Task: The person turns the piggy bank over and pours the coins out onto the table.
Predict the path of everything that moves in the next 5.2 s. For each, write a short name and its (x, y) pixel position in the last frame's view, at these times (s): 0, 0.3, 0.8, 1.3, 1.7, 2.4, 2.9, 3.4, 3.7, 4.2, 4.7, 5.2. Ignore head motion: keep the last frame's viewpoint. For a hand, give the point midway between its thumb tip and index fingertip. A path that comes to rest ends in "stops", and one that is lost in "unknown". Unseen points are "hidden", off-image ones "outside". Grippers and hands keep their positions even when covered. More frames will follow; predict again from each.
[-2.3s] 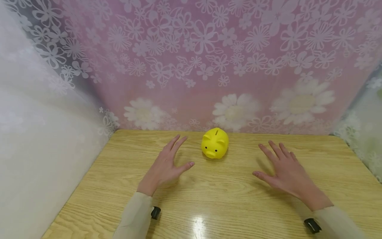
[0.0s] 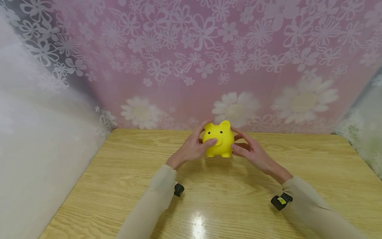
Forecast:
yellow piggy bank: (218, 139) (218, 140) (220, 149) (226, 151) (226, 156) (219, 154) (219, 153) (218, 152) (219, 154) (217, 154) stops
round black stopper: hidden (216, 156) (219, 163) (226, 160) (226, 164) (220, 158) (221, 157) (220, 156) (220, 158) (218, 158) (218, 159) (218, 161)
left hand: (219, 130) (219, 128) (221, 132) (227, 139) (227, 142) (219, 138) (219, 137) (218, 136) (220, 137) (218, 137) stops
right hand: (235, 137) (233, 140) (231, 150) (239, 144) (238, 146) (233, 156) (225, 159) (223, 157) (224, 159) (222, 159) stops

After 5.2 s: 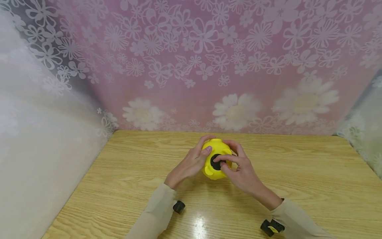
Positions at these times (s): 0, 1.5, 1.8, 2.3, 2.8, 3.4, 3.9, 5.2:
yellow piggy bank: (217, 158) (214, 151) (214, 151) (214, 151) (213, 150) (214, 151) (215, 152) (213, 154)
round black stopper: (218, 162) (222, 158) (222, 157) (221, 157) (220, 156) (222, 160) (222, 157) (230, 160)
right hand: (222, 163) (226, 161) (227, 161) (227, 159) (225, 158) (228, 163) (229, 158) (232, 161)

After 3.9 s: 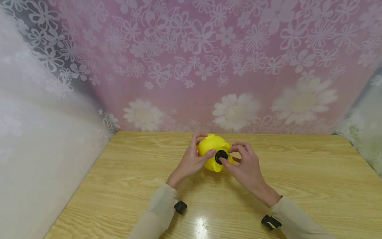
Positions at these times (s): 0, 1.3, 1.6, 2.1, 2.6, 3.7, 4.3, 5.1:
yellow piggy bank: (214, 152) (212, 154) (211, 154) (212, 157) (213, 159) (214, 160) (215, 161) (218, 163)
round black stopper: (221, 157) (229, 159) (238, 157) (258, 150) (270, 147) (282, 151) stops
right hand: (229, 157) (231, 160) (239, 158) (258, 152) (269, 148) (281, 152) (280, 151) (244, 151)

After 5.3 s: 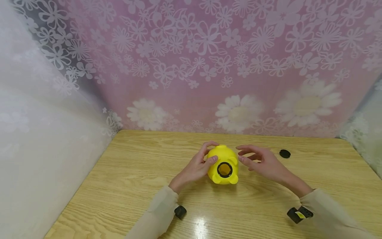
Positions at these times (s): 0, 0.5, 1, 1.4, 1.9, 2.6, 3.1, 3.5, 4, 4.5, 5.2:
yellow piggy bank: (223, 165) (225, 164) (225, 159) (227, 159) (225, 156) (223, 155) (225, 155) (228, 157) (226, 156) (225, 149) (225, 146)
left hand: (223, 150) (224, 150) (218, 143) (220, 141) (219, 139) (219, 141) (222, 143) (226, 146) (226, 151) (224, 159) (223, 160)
right hand: (242, 154) (238, 156) (240, 155) (241, 155) (240, 156) (239, 145) (237, 144) (238, 147) (237, 153) (235, 159) (235, 162)

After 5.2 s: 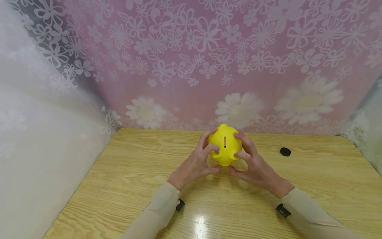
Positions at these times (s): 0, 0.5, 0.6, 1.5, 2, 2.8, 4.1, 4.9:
yellow piggy bank: (225, 145) (224, 145) (224, 146) (223, 155) (223, 157) (225, 157) (224, 143) (224, 144)
left hand: (223, 159) (222, 159) (222, 158) (221, 142) (221, 139) (224, 147) (222, 158) (221, 158)
right hand: (235, 161) (235, 160) (236, 159) (234, 145) (234, 143) (234, 148) (234, 158) (234, 158)

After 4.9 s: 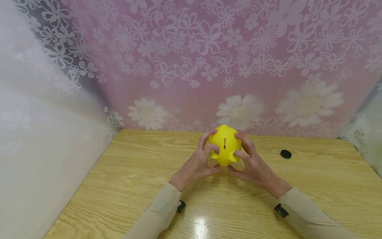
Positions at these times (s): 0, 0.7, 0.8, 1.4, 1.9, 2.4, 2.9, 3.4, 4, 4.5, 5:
yellow piggy bank: (225, 145) (225, 152) (225, 153) (225, 157) (224, 161) (224, 157) (223, 157) (223, 159) (224, 153) (225, 149) (226, 147)
left hand: (222, 159) (223, 159) (224, 158) (224, 147) (222, 144) (221, 145) (222, 147) (222, 152) (222, 160) stops
right hand: (235, 159) (236, 159) (235, 158) (235, 149) (235, 145) (235, 146) (235, 149) (235, 153) (235, 162) stops

